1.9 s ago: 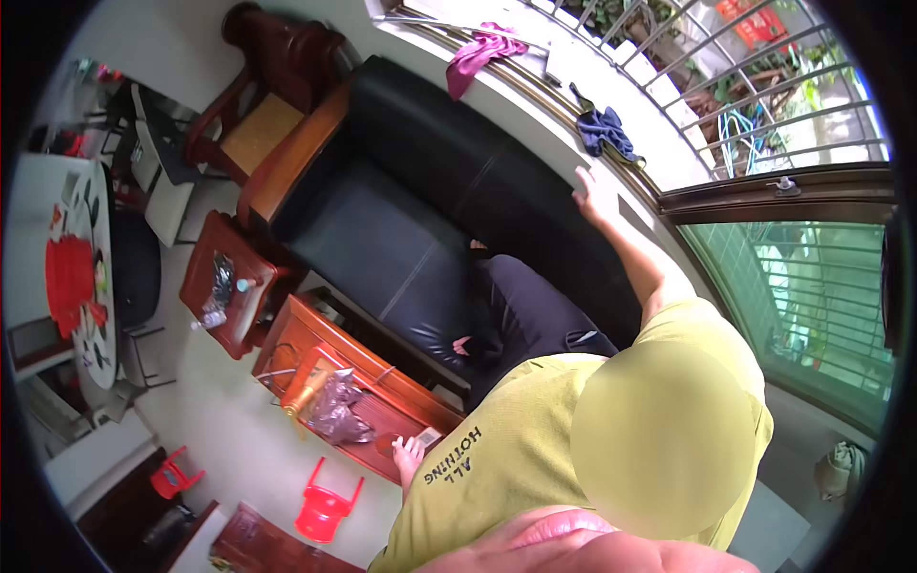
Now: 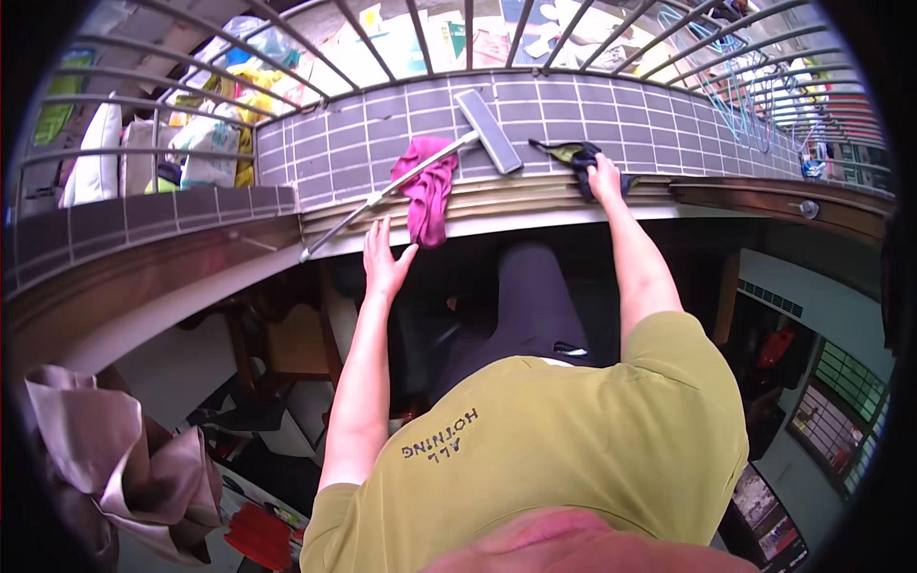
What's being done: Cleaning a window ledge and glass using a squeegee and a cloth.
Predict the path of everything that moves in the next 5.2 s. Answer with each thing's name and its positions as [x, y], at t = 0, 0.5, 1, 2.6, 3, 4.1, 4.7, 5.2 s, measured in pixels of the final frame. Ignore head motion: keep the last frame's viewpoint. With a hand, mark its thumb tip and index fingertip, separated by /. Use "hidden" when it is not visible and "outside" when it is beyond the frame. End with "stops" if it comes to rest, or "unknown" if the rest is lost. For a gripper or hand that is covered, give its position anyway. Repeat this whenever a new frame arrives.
navy and green cloth: [580, 162] [601, 100] [610, 86] [548, 106] [565, 102] [625, 91] [572, 89] [340, 120]
long-handled squeegee: [480, 135] [482, 140] [424, 210] [418, 239] [432, 218] [404, 236] [383, 284] [381, 330]
pink cloth: [426, 186] [432, 188] [412, 270] [417, 302] [415, 286] [405, 300] [399, 341] [411, 379]
left hand: [414, 249]/[385, 218] [442, 204]/[420, 164] [405, 272]/[394, 261] [408, 302]/[397, 299] [409, 282]/[401, 277] [394, 304]/[385, 299] [390, 345]/[378, 342] [403, 385]/[392, 382]
right hand: [595, 163]/[602, 156] [557, 94]/[559, 94] [574, 97]/[582, 101] [558, 65]/[573, 51] [582, 111]/[580, 94] [630, 88]/[631, 92] [546, 98]/[549, 87] [320, 150]/[317, 140]

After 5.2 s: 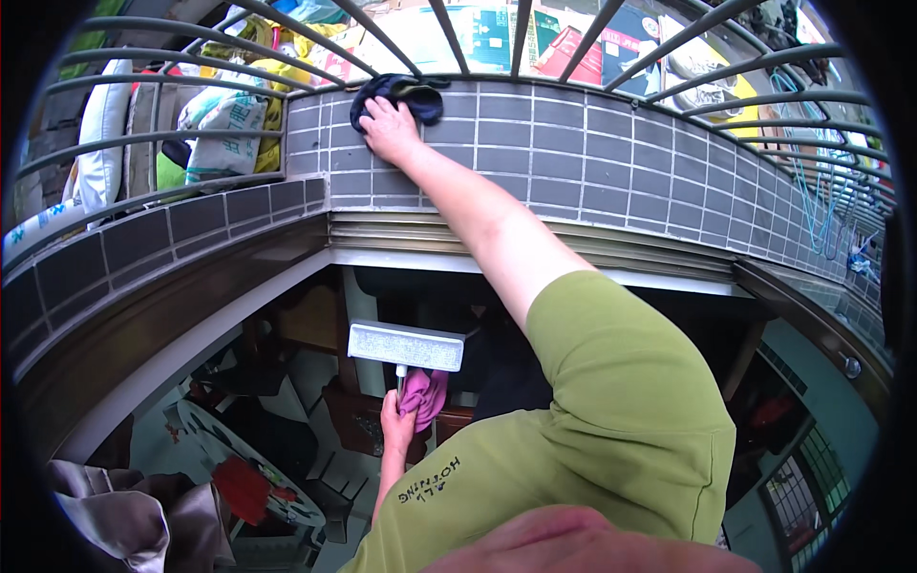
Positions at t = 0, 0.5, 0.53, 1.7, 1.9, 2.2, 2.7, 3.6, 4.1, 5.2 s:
navy and green cloth: [397, 100] [677, 134] [688, 136] [653, 141] [727, 168] [537, 98] [682, 147] [399, 118] [541, 150] [425, 167]
long-handled squeegee: [405, 352] [401, 352] [402, 351] [402, 338] [406, 336] [412, 350] [407, 354] [405, 383] [406, 382] [386, 415]
pink cloth: [424, 397] [425, 393] [426, 394] [422, 383] [427, 382] [430, 396] [433, 393] [427, 422] [426, 420] [413, 449]
left hand: [416, 405]/[405, 400] [418, 402]/[408, 399] [418, 402]/[409, 398] [414, 390]/[403, 389] [422, 390]/[411, 388] [421, 401]/[410, 398] [421, 403]/[411, 400] [427, 428]/[416, 425] [424, 430]/[412, 426] [414, 457]/[402, 454]
right hand: [368, 133]/[366, 120] [676, 145]/[685, 141] [675, 144]/[682, 142] [715, 144]/[706, 128] [734, 156]/[726, 150] [487, 110]/[489, 108] [719, 166]/[712, 139] [469, 88]/[458, 89] [522, 176]/[523, 157] [429, 212]/[410, 202]

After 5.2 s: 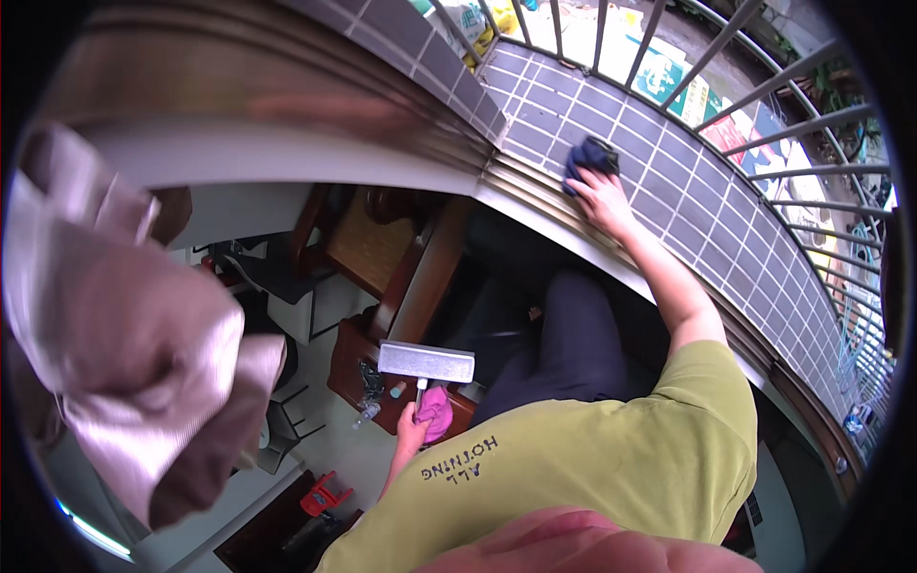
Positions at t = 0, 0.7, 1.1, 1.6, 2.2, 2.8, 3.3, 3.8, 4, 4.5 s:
navy and green cloth: [592, 162] [584, 92] [517, 61] [503, 84] [692, 147] [587, 129] [587, 129] [559, 103] [536, 85] [515, 69]
long-handled squeegee: [426, 368] [451, 355] [452, 360] [453, 340] [451, 350] [451, 359] [449, 355] [453, 361] stops
pink cloth: [436, 413] [459, 397] [456, 402] [457, 384] [462, 395] [464, 401] [453, 398] [459, 402] stops
left hand: [432, 421]/[422, 413] [451, 406]/[440, 398] [451, 411]/[441, 403] [450, 393]/[440, 385] [453, 402]/[442, 395] [452, 412]/[441, 399] [448, 409]/[437, 395] [453, 413]/[442, 402] stops
right hand: [582, 199]/[573, 182] [583, 96]/[587, 96] [494, 79]/[493, 68] [497, 118]/[490, 105] [676, 141]/[678, 134] [565, 71]/[571, 72] [571, 60]/[580, 50] [561, 86]/[563, 72] [526, 89]/[531, 62] [502, 65]/[498, 54]

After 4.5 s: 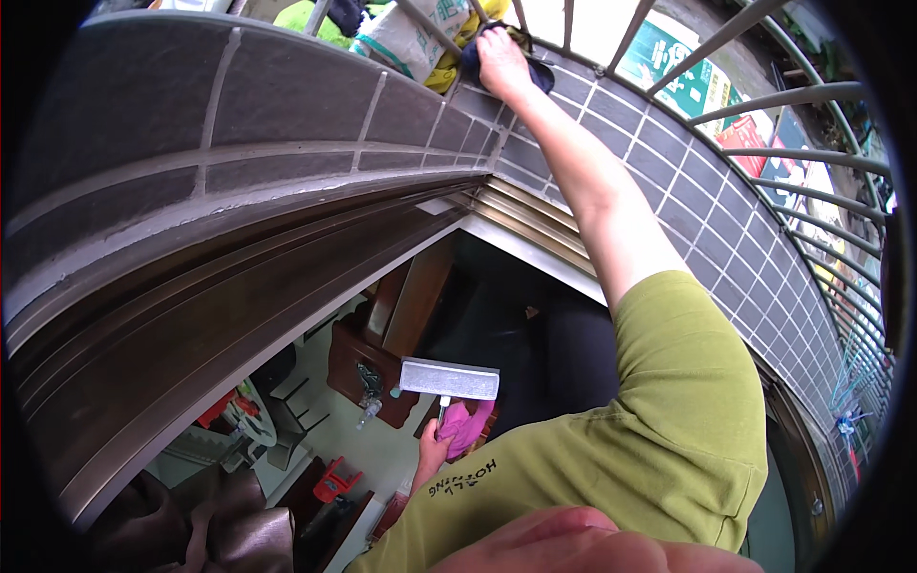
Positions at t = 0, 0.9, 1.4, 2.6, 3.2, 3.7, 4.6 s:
navy and green cloth: [503, 60] [537, 72] [488, 56] [478, 55] [515, 129] [527, 187] [732, 271]
long-handled squeegee: [449, 385] [445, 377] [443, 374] [447, 390] [451, 376] [445, 378] [431, 368]
pink cloth: [464, 427] [452, 420] [451, 416] [462, 432] [450, 420] [452, 419] [433, 413]
left hand: [454, 436]/[444, 430] [452, 427]/[441, 419] [446, 427]/[436, 417] [458, 440]/[448, 431] [446, 428]/[435, 417] [442, 430]/[433, 416] [424, 421]/[418, 408]
right hand: [487, 58]/[481, 44] [549, 62]/[539, 41] [494, 65]/[491, 58] [480, 55]/[483, 44] [532, 154]/[521, 131] [553, 202]/[535, 185] [719, 257]/[729, 245]

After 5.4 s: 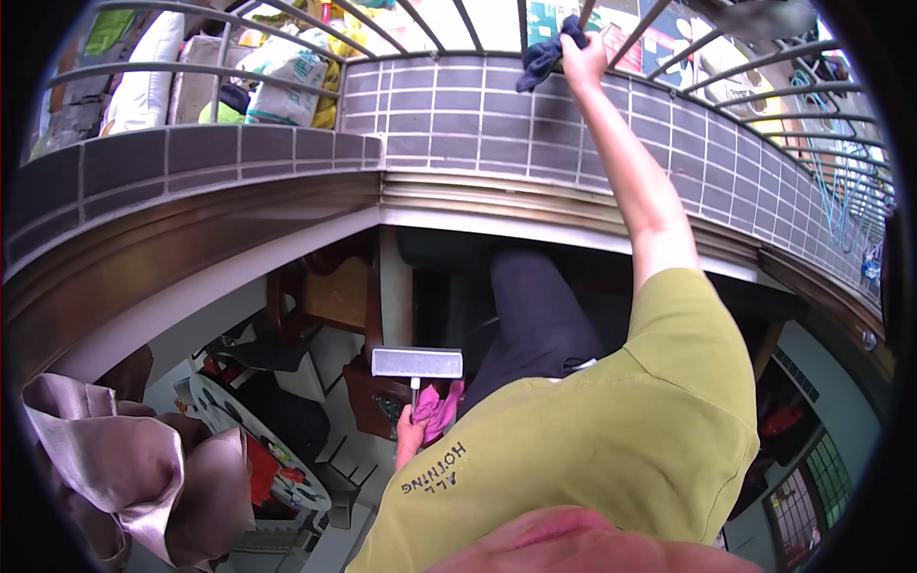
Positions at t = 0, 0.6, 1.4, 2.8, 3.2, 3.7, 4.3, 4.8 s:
navy and green cloth: [552, 53] outside [731, 225] [687, 179] stops
right hand: [561, 34]/[575, 35] outside [718, 201]/[728, 199] [595, 97]/[598, 94] [594, 70]/[592, 54] [688, 137]/[691, 139] [596, 99]/[600, 97] [587, 59]/[588, 58]

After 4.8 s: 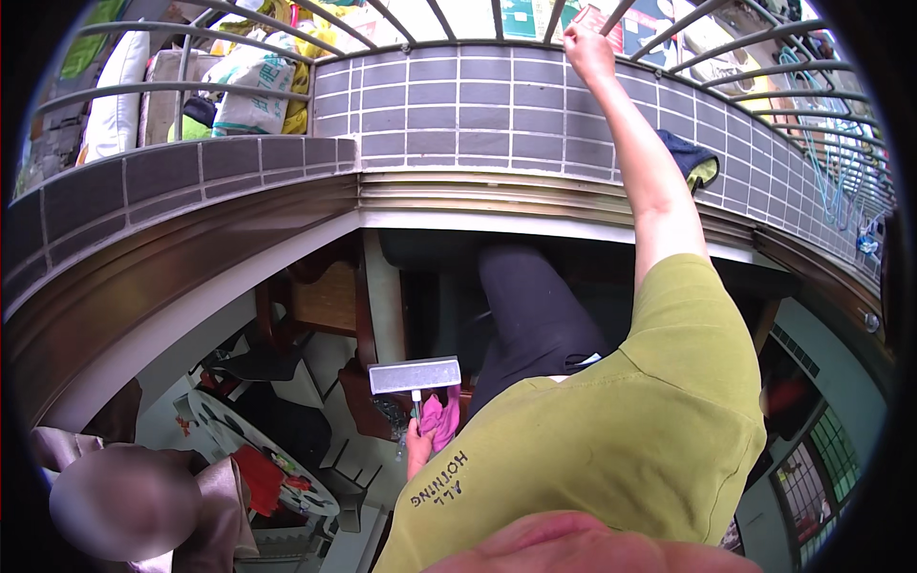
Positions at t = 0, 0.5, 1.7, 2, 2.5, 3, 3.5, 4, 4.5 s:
navy and green cloth: [686, 160] [686, 160] [488, 163] [369, 164] [619, 184] [497, 186] [713, 226] [708, 227] [751, 226]
long-handled squeegee: [414, 381] [412, 379] [427, 374] [426, 381] [404, 354] [413, 358] [390, 358] [410, 368] [409, 373]
pink cloth: [440, 417] [435, 415] [444, 417] [453, 422] [424, 395] [429, 403] [409, 399] [419, 408] [428, 414]
left hand: [436, 429]/[428, 421] [431, 427]/[423, 421] [445, 423]/[436, 415] [446, 428]/[437, 421] [419, 406]/[412, 397] [423, 410]/[416, 402] [405, 408]/[400, 399] [415, 417]/[412, 409] [420, 422]/[416, 413]
right hand: [566, 42]/[567, 41] [545, 83]/[547, 83] [487, 161]/[493, 153] [377, 199]/[375, 174] [623, 205]/[631, 187] [479, 185]/[489, 181] [685, 206]/[695, 202] [667, 200]/[677, 197] [734, 220]/[742, 216]

